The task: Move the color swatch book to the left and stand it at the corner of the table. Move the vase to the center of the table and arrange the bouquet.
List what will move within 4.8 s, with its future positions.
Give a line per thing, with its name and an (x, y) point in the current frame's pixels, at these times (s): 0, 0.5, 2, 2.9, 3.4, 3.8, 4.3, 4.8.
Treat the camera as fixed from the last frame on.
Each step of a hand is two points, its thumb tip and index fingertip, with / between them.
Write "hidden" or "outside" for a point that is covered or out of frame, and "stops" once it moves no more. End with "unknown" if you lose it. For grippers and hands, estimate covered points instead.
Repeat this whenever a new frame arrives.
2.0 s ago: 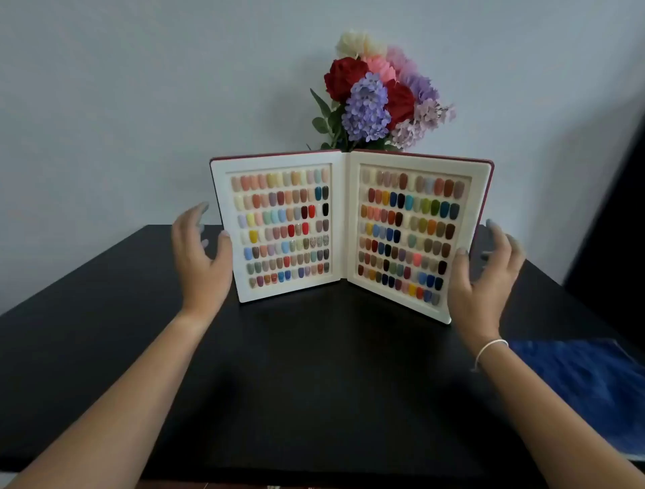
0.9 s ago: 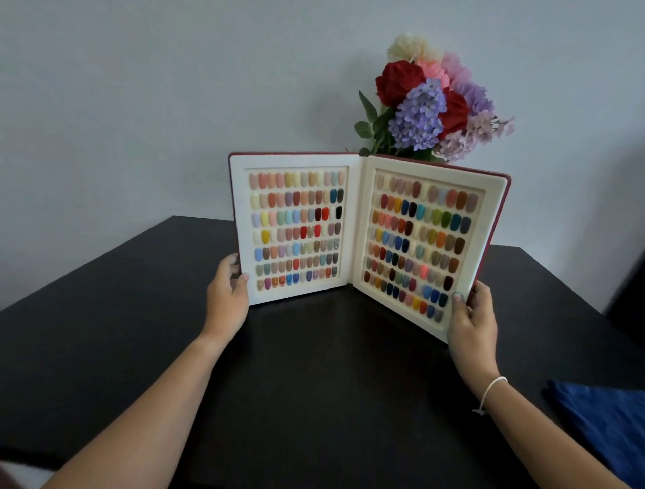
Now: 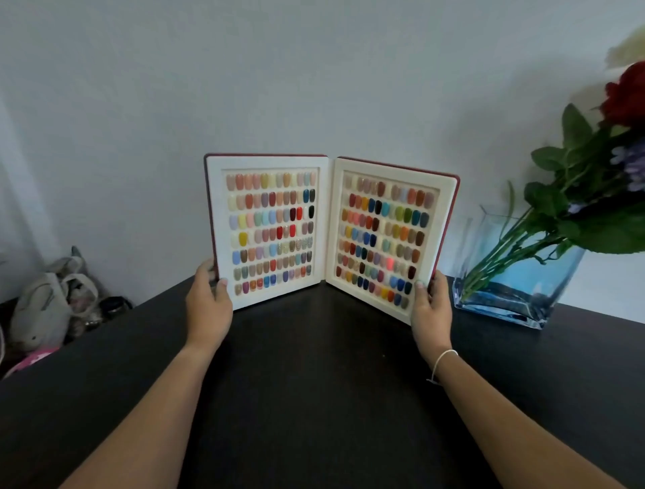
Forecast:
nail color swatch book: (330, 229) (321, 217) stops
bouquet of mixed flowers: (605, 166) (605, 166) (605, 166) (605, 166) (605, 166) (605, 166) outside (605, 135)
left hand: (223, 279)/(216, 256) (240, 277)/(232, 242) (239, 275)/(228, 246) (300, 300)/(291, 269) (478, 282)/(477, 250) (643, 202)/(623, 157) outside (595, 82)/(594, 85)
right hand: (415, 281)/(419, 266) (406, 263)/(412, 238) (409, 263)/(417, 244) (477, 323)/(489, 295) outside outside outside outside

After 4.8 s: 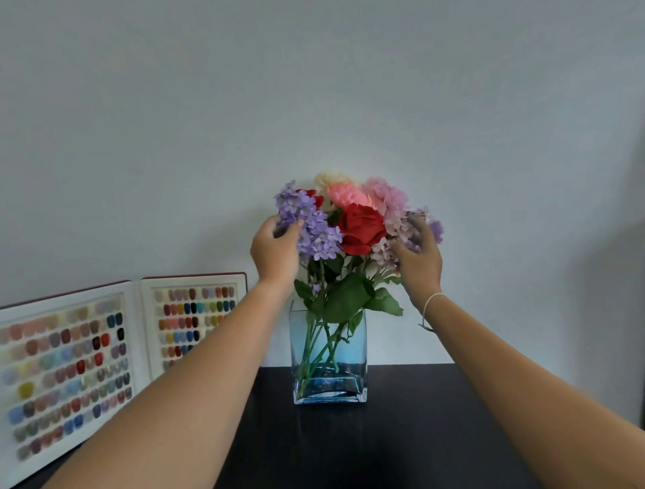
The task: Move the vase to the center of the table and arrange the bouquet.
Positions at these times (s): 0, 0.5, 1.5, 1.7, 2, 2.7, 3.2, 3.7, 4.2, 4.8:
bouquet of mixed flowers: (353, 237) (313, 245) (318, 254) (318, 253) (319, 254) stops
left hand: (300, 219)/(301, 220) (212, 238)/(208, 237) (217, 285)/(207, 274) (216, 287)/(208, 277) (241, 326)/(238, 321) (294, 296)/(293, 296) (285, 300)/(288, 296) (280, 304)/(283, 300) (290, 293)/(283, 286) (291, 284)/(291, 277)
right hand: (396, 243)/(407, 216) (383, 231)/(380, 201) (419, 268)/(428, 251) (399, 290)/(403, 278) (383, 304)/(386, 292) (373, 308)/(376, 298) (377, 312)/(379, 302) (380, 311)/(382, 302) (377, 309)/(379, 301) (379, 299)/(377, 297)

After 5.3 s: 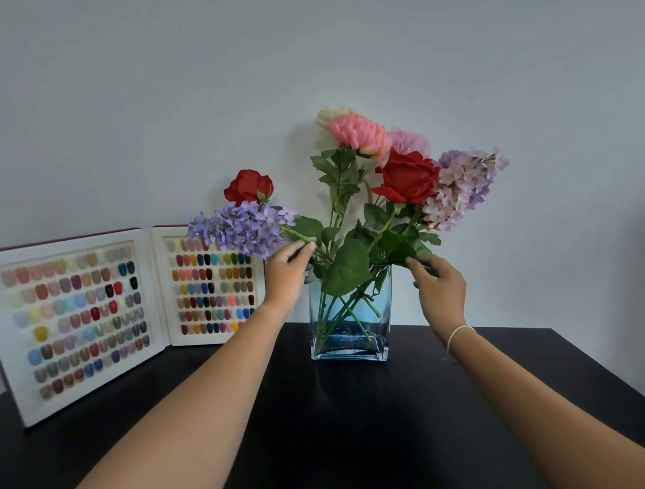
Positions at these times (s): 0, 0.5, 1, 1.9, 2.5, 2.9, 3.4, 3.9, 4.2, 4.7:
left hand: (310, 243)/(308, 232) (356, 294)/(340, 261) (297, 254)/(310, 241) (330, 280)/(337, 246) (341, 208)/(341, 198) (349, 209)/(341, 214) (342, 216)/(333, 213) (331, 206)/(329, 214) (332, 210)/(326, 217) (322, 213)/(317, 214)
right hand: (410, 258)/(406, 257) (397, 258)/(393, 254) (381, 246)/(375, 243) (415, 278)/(409, 258) (413, 277)/(405, 265) (412, 283)/(405, 272) (413, 283)/(407, 273) (413, 281)/(407, 270) stops

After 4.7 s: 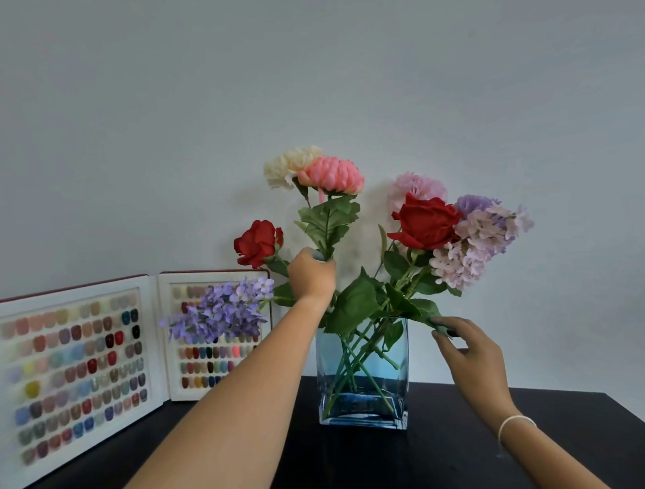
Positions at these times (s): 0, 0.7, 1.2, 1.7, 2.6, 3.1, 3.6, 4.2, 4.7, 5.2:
blue glass vase: (363, 370) (363, 370) (363, 370) (363, 370) (363, 370) (363, 370) (363, 370) (364, 367) (361, 379) (359, 384)
bouquet of mixed flowers: (359, 249) (360, 248) (360, 248) (357, 247) (351, 247) (353, 249) (356, 251) (354, 249) (345, 257) (344, 259)
left hand: (331, 260)/(326, 261) (339, 257)/(337, 254) (336, 263)/(340, 261) (345, 252)/(341, 268) (289, 284)/(297, 278) (307, 323)/(305, 289) (291, 396)/(294, 376) (313, 387)/(322, 379) (312, 412)/(322, 398) (316, 426)/(328, 410)
right hand: (435, 334)/(427, 322) (436, 333)/(428, 323) (434, 336)/(427, 325) (439, 325)/(429, 315) (395, 313)/(386, 305) (422, 343)/(417, 314) (418, 420)/(418, 388) (406, 432)/(410, 390) (415, 435)/(414, 393) (417, 438)/(417, 395)

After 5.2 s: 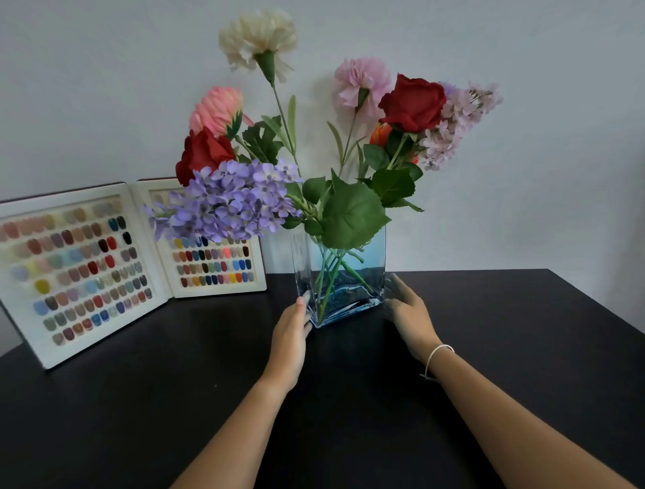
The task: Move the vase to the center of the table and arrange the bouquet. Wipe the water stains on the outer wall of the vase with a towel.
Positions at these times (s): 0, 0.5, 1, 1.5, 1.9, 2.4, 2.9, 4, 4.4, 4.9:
dark blue towel: hidden outside outside outside outside outside (390, 409) (334, 317) (336, 307) (339, 301)
left hand: (302, 299)/(312, 289) (307, 319)/(314, 306) (371, 380)/(380, 355) outside/(622, 486) outside (571, 457)/(575, 460) (325, 344)/(328, 337) (317, 276)/(301, 258) (302, 280)/(309, 261) (294, 272)/(300, 253)
right hand: (387, 305)/(389, 275) (402, 334)/(405, 298) (492, 363)/(488, 323) outside outside outside (394, 325)/(396, 327) (373, 245)/(369, 240) (352, 265)/(358, 249) (323, 288)/(351, 254)

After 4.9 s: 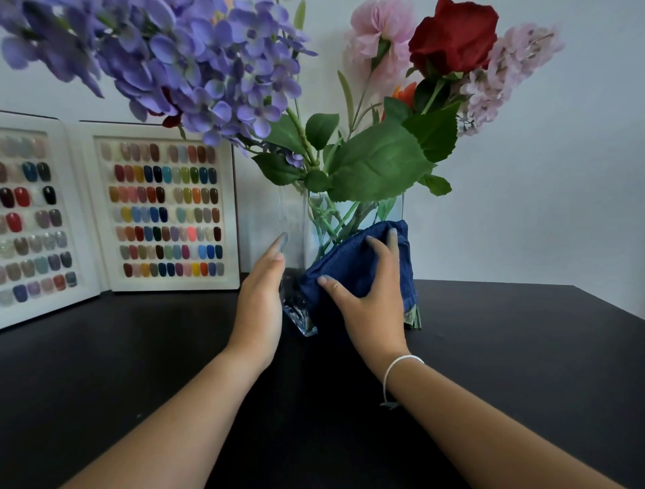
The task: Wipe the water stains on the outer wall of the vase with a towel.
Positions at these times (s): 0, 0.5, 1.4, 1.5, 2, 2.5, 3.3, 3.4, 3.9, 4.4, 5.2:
dark blue towel: (358, 274) (361, 276) (323, 265) (324, 263) (367, 255) (323, 257) (367, 253) (376, 253) (397, 247) (384, 252) (327, 285)
left hand: (282, 250)/(293, 224) (287, 256)/(288, 224) (275, 250)/(296, 234) (271, 250)/(296, 234) (265, 250)/(294, 235) (263, 246)/(299, 237) (259, 250)/(293, 237) (259, 251)/(293, 238) (264, 251)/(294, 237) stops
right hand: (320, 277)/(360, 234) (359, 261)/(375, 224) (321, 260)/(312, 221) (326, 260)/(313, 222) (383, 228)/(375, 195) (328, 253)/(313, 215) (361, 246)/(345, 215) (374, 242)/(357, 210) (402, 237)/(389, 207) (382, 239)/(370, 207) (334, 294)/(312, 270)

